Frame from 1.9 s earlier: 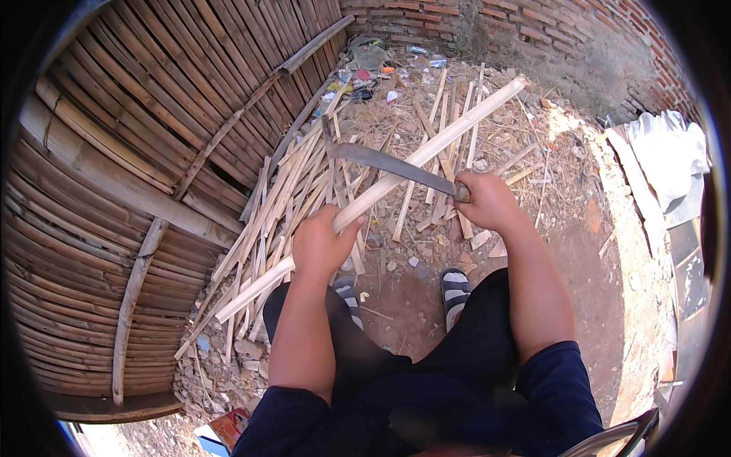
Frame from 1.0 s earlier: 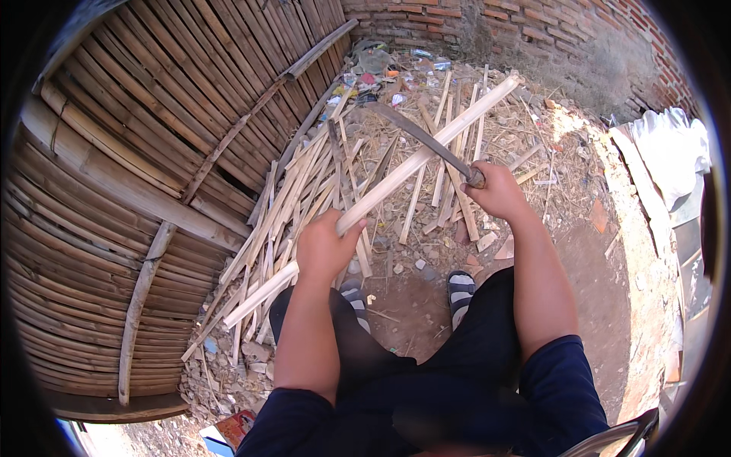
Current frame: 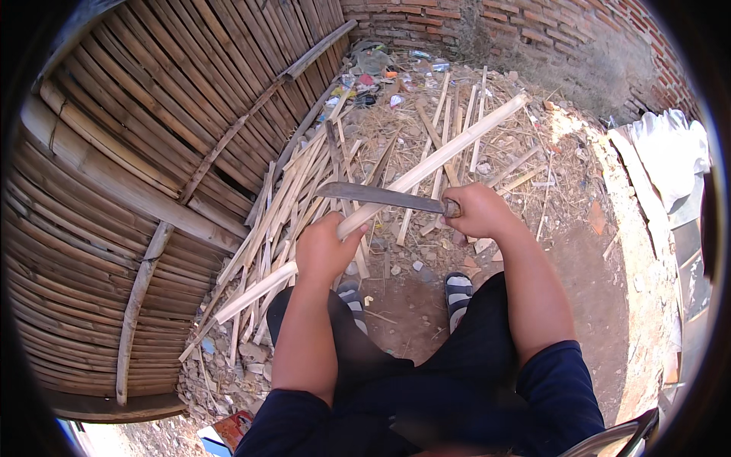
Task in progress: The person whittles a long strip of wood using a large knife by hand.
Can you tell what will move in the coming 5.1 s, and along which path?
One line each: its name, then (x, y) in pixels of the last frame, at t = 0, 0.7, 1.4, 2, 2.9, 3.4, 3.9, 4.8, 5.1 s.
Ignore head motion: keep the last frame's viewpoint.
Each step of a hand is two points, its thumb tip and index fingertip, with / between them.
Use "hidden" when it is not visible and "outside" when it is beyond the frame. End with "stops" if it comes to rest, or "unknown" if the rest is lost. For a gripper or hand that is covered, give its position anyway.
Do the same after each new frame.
large dark-bladed knife: (394, 199) (396, 190) (422, 156) (417, 158) (431, 159) (452, 134) (431, 152) (440, 147) (398, 187)
right hand: (448, 220)/(455, 208) (449, 216)/(454, 204) (458, 197)/(464, 186) (457, 200)/(463, 188) (462, 201)/(468, 189) (472, 186)/(481, 177) (462, 193)/(471, 184) (468, 194)/(474, 184) (448, 216)/(452, 201)

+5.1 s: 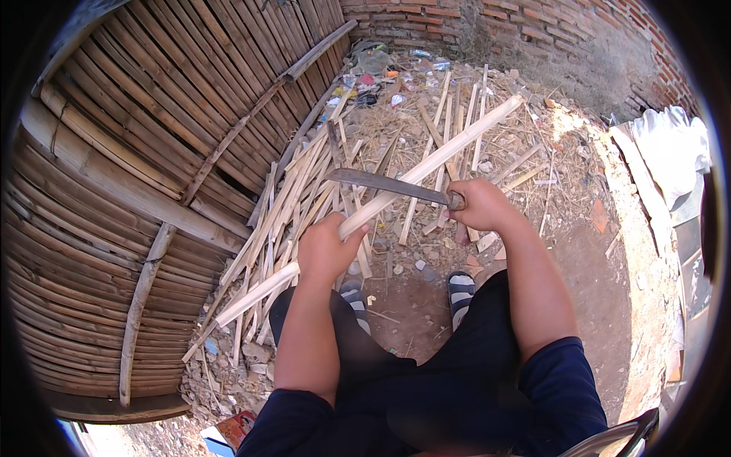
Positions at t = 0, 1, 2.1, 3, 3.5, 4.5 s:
large dark-bladed knife: (400, 187) (442, 149) (414, 177) (413, 179) (416, 175) (441, 149)
right hand: (449, 215)/(453, 200) (470, 196)/(475, 180) (453, 212)/(458, 194) (454, 214)/(458, 196) (454, 213)/(457, 194) (471, 193)/(479, 183)

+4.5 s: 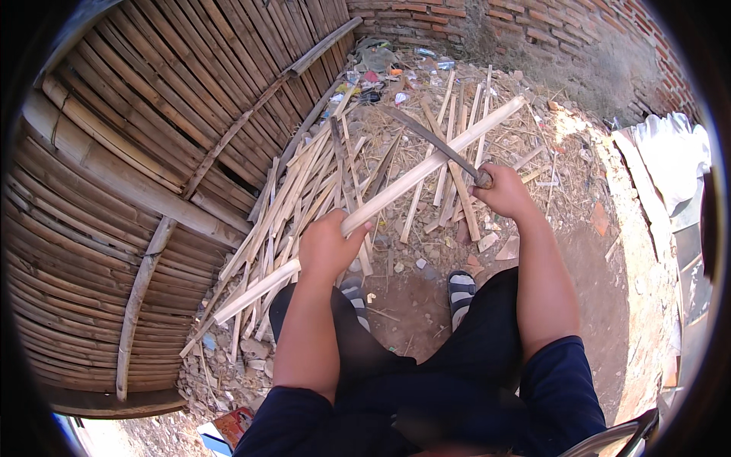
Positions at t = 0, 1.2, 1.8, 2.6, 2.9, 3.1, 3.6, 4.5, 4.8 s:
large dark-bladed knife: (443, 147) (432, 155) (414, 175) (426, 165) (420, 171) (420, 171) (417, 173) (412, 183) (411, 183)
right hand: (473, 192)/(481, 182) (465, 199)/(471, 188) (456, 211)/(461, 195) (461, 206)/(466, 190) (458, 209)/(463, 191) (459, 210)/(464, 191) (457, 211)/(463, 195) (454, 217)/(459, 200) (453, 217)/(459, 200)

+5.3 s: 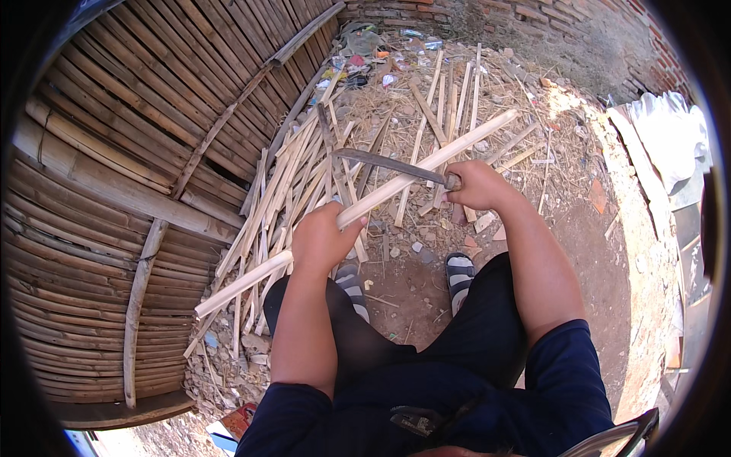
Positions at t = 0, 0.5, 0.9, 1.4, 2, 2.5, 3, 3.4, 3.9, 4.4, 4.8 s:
large dark-bladed knife: (400, 167) (407, 162) (413, 159) (417, 149) (410, 161) (410, 161) (403, 169) (402, 171) (395, 178) (394, 179) (409, 168)

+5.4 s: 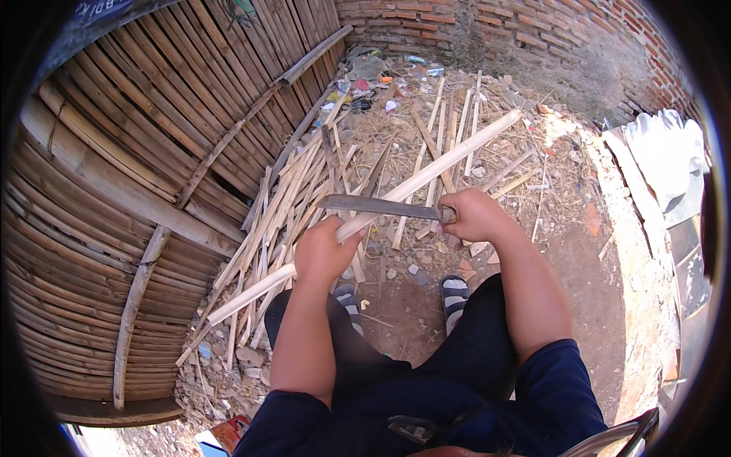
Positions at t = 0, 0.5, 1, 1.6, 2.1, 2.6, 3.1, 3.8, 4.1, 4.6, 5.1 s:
long pale wood strip: (364, 218) (367, 212) (367, 208) (368, 208) (369, 213) (366, 208) (366, 209) (368, 208) (369, 216) (370, 208) (380, 216)
large dark-bladed knife: (391, 208) (402, 188) (415, 165) (421, 160) (439, 149) (449, 129) (440, 141) (457, 126) (390, 204) (427, 152) (460, 124)
right hand: (443, 231)/(449, 215) (449, 221)/(454, 207) (456, 208)/(462, 194) (452, 208)/(459, 195) (464, 198)/(471, 186) (469, 185)/(478, 177) (461, 191)/(468, 181) (467, 183)/(477, 174) (444, 226)/(447, 210) (456, 201)/(462, 186) (476, 179)/(483, 168)

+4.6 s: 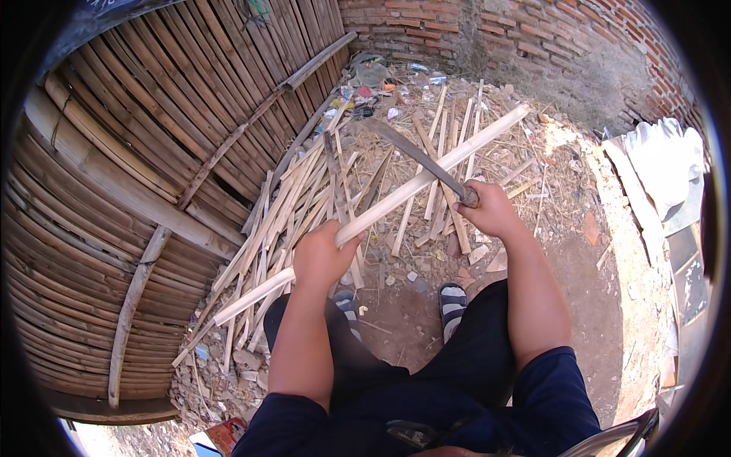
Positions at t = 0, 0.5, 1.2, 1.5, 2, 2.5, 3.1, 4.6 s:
large dark-bladed knife: (427, 161) (461, 134) (430, 162) (403, 181) (393, 208) (434, 162) (428, 169) (415, 183)
left hand: (363, 237)/(342, 240) (373, 248)/(350, 247) (367, 241)/(344, 242) (360, 237)/(338, 239) (362, 240)/(340, 243) (362, 237)/(339, 240) (364, 240)/(341, 239) (368, 243)/(344, 245)
right hand: (455, 209)/(461, 195) (475, 188)/(482, 178) (458, 209)/(464, 195) (447, 216)/(452, 202) (444, 231)/(447, 214) (458, 209)/(466, 196) (458, 211)/(465, 196) (453, 221)/(460, 206)

